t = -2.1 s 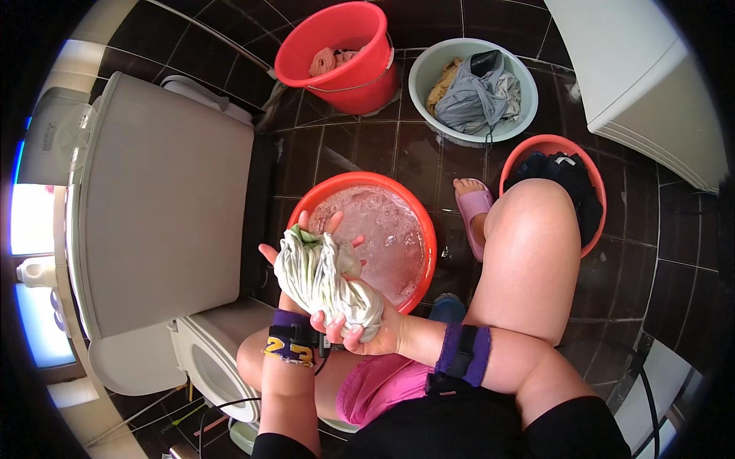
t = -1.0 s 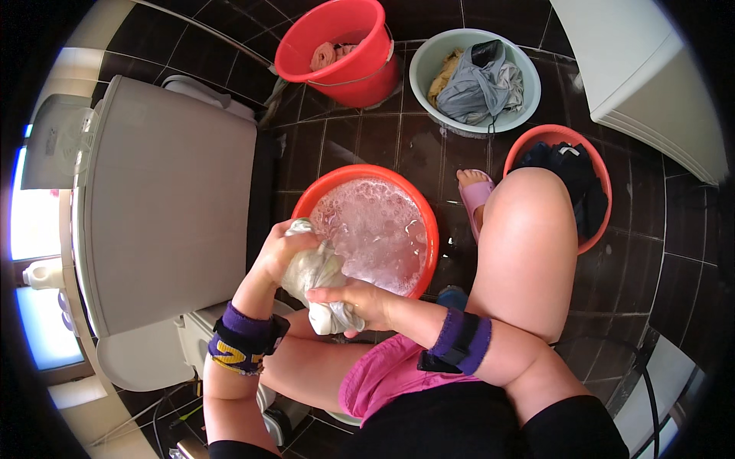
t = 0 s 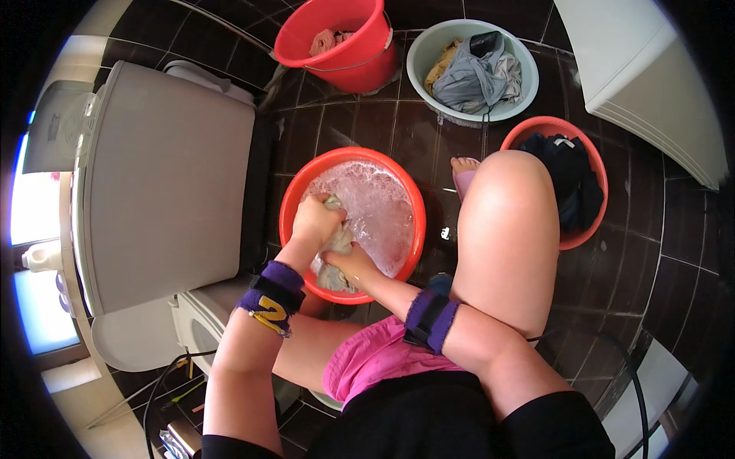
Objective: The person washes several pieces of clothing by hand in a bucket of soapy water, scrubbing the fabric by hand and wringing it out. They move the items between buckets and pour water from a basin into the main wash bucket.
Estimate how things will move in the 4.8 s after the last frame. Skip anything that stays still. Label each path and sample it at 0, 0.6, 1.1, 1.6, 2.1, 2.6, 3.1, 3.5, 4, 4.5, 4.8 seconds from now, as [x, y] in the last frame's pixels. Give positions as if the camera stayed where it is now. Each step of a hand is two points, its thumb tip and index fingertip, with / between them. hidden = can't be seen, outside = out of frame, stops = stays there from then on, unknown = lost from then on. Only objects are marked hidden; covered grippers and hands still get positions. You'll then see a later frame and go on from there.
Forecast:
cream garment with green trim: [335, 243] [356, 187] [309, 46] stops
white shirt with small dark label: hidden hidden hidden hidden hidden [362, 249] [345, 229] [332, 227] [314, 227] [367, 202] [369, 206]
left hand: [341, 213]/[332, 202] [293, 144]/[327, 136] [282, 181]/[284, 169] [347, 243]/[333, 229] [382, 263]/[389, 252] [368, 251]/[374, 243] [347, 243]/[343, 233] [322, 266]/[319, 240] [240, 209]/[261, 196] [352, 226]/[347, 211] [362, 237]/[355, 218]
right hand: [323, 255]/[326, 246] [360, 189]/[339, 195] [287, 119]/[292, 133] [366, 218]/[368, 197] [364, 225]/[361, 195] [356, 231]/[358, 207] [342, 288]/[330, 270] [366, 250]/[362, 236] [356, 221]/[355, 224] [379, 198]/[390, 183] [392, 226]/[400, 196]

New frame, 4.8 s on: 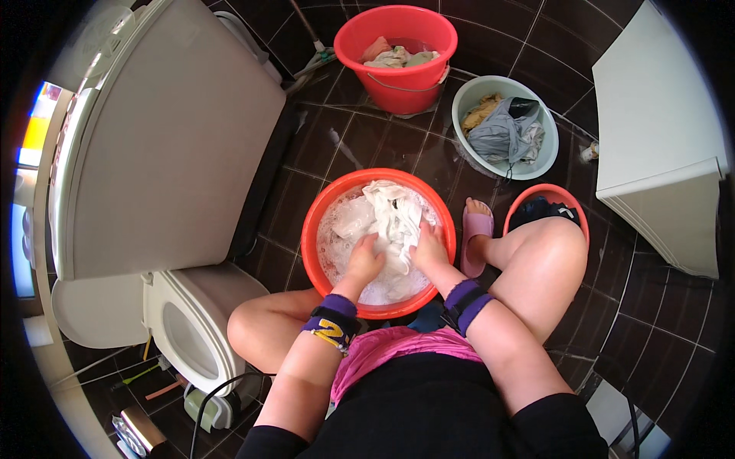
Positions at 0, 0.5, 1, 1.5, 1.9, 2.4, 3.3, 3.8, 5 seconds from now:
white shirt with small dark label: [394, 226] [377, 244] [388, 230] [390, 226] [373, 231] [375, 224] [367, 226] [322, 219] [369, 225]
left hand: [381, 253]/[377, 234] [323, 242]/[324, 243] [359, 242]/[354, 228] [376, 238]/[369, 237] [306, 224]/[304, 218] [367, 248]/[359, 222] [350, 266]/[343, 235] [265, 255]/[256, 161] [361, 250]/[355, 216]
right hand: [411, 249]/[424, 223] [420, 241]/[418, 228] [423, 208]/[408, 206] [418, 233]/[399, 202] [430, 196]/[437, 184] [400, 235]/[385, 218] [402, 221]/[388, 196] [362, 189]/[309, 117] [396, 237]/[383, 205]

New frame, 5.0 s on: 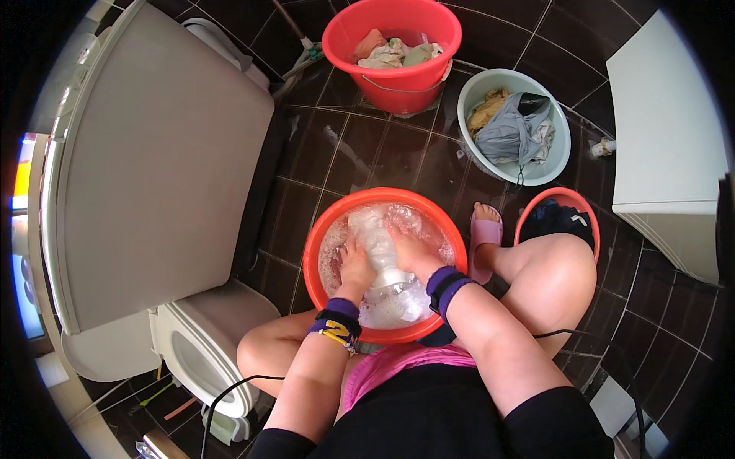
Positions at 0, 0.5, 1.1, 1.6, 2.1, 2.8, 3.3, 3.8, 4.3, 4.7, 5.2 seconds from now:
white shirt with small dark label: [374, 241] [374, 248] [346, 256] [318, 235] [377, 230] [388, 249] [378, 243] [386, 235] [392, 252] [368, 256] [379, 248]
left hand: [367, 267]/[359, 232] [356, 271]/[350, 242] [338, 262]/[334, 246] [205, 231]/[198, 194] [338, 239]/[347, 227] [359, 219]/[361, 217] [365, 220]/[383, 222] [359, 231]/[355, 223] [353, 254]/[338, 246] [358, 219]/[378, 227] [356, 231]/[375, 228]
right hand: [404, 253]/[388, 219] [406, 235]/[397, 216] [368, 280]/[356, 218] [380, 271]/[369, 232] [398, 233]/[408, 216] [382, 244]/[378, 226] [368, 257]/[374, 247] [398, 224]/[408, 219] [396, 246]/[398, 223] [356, 267]/[360, 252] [371, 246]/[377, 248]

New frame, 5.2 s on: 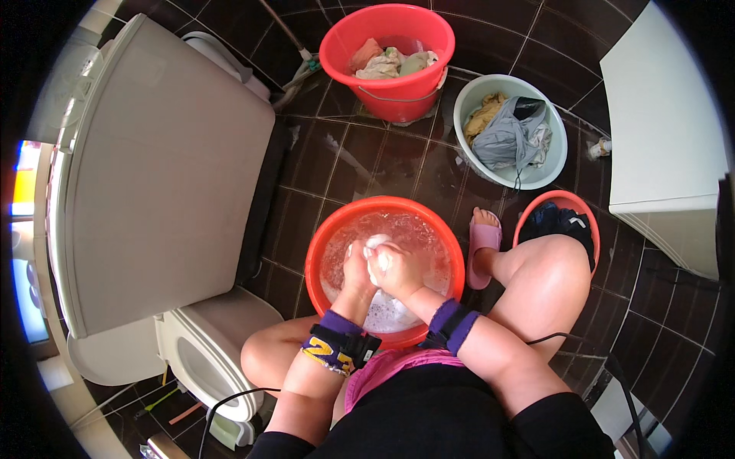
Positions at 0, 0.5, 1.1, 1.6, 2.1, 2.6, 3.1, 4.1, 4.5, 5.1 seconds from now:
white shirt with small dark label: [378, 255] [351, 264] [369, 260] [388, 255] [395, 251] [368, 253] [380, 245] [365, 250] [361, 252] [366, 258]
left hand: [356, 239]/[374, 235] [314, 251]/[339, 238] [368, 278]/[382, 274] [400, 285]/[389, 274] [361, 227]/[358, 225] [348, 234]/[370, 230] [374, 248]/[363, 238] [379, 270]/[368, 239] [365, 255]/[348, 233] [340, 252]/[346, 222]
right hand: [369, 253]/[376, 255] [386, 240]/[375, 251] [360, 261]/[359, 236] [405, 251]/[410, 235] [398, 235]/[396, 221] [350, 274]/[358, 265] [395, 239]/[402, 221] [366, 253]/[355, 225] [380, 262]/[356, 208] [385, 237]/[370, 233]

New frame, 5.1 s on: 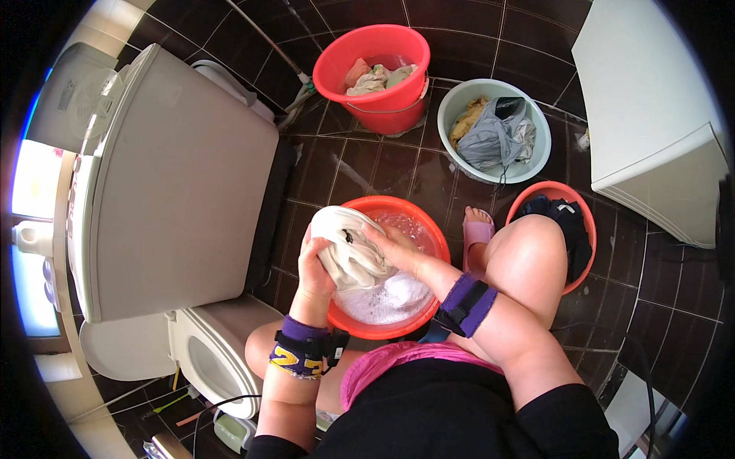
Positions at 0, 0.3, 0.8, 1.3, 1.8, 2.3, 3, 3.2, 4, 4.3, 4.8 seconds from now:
white shirt with small dark label: [350, 247] [350, 243] [357, 254] [346, 265] [345, 272] [361, 280] [369, 262] [377, 238] [357, 82] [349, 80] [349, 80]
left hand: [325, 240]/[331, 216] [322, 224]/[340, 213] [336, 225]/[348, 224] [281, 234]/[316, 208] [340, 220]/[338, 228] [369, 243]/[365, 243] [363, 219]/[368, 226] [353, 187]/[376, 195] [331, 128]/[338, 123] [351, 192]/[354, 183] [372, 284]/[358, 265]
right hand: [364, 226]/[355, 227] [352, 261]/[350, 230] [352, 275]/[348, 259] [371, 251]/[327, 274] [339, 279]/[333, 281] [350, 289]/[358, 287] [357, 266]/[358, 269] [367, 239]/[362, 245] [364, 92]/[373, 87] [371, 169]/[368, 165] [396, 276]/[395, 257]

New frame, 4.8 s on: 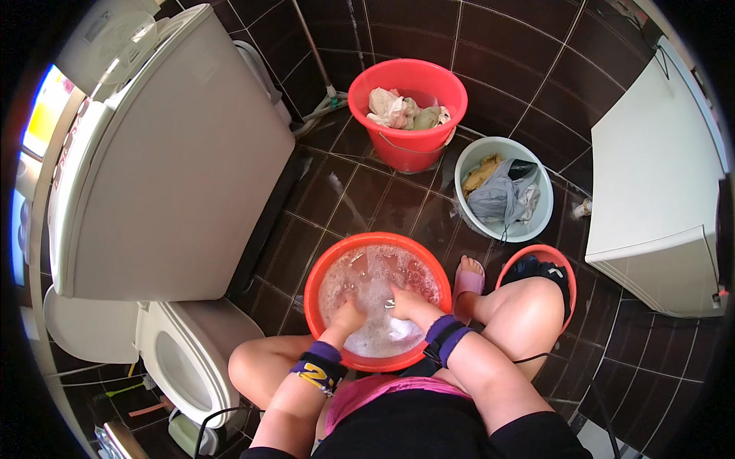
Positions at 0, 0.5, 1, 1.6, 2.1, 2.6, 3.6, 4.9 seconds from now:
white garment with black lettering: [400, 328] [400, 323] [405, 293] [386, 287] [373, 298] [378, 308] [388, 319] [372, 300]
off-white cloth: hidden [359, 333] [357, 338] [354, 313] [354, 313] [354, 313] [354, 313] hidden
left hand: [364, 314]/[352, 292] [355, 320]/[348, 312] [331, 286]/[327, 278] [369, 301]/[373, 297] [340, 281]/[358, 276] [369, 318]/[360, 286] [315, 313]/[313, 307] [352, 309]/[348, 298]
right hand: [392, 311]/[392, 292] [400, 316]/[402, 303] [410, 265]/[408, 259] [416, 253]/[405, 249] [391, 310]/[392, 292] [398, 311]/[401, 289] [433, 299]/[417, 288] [397, 295]/[397, 274]

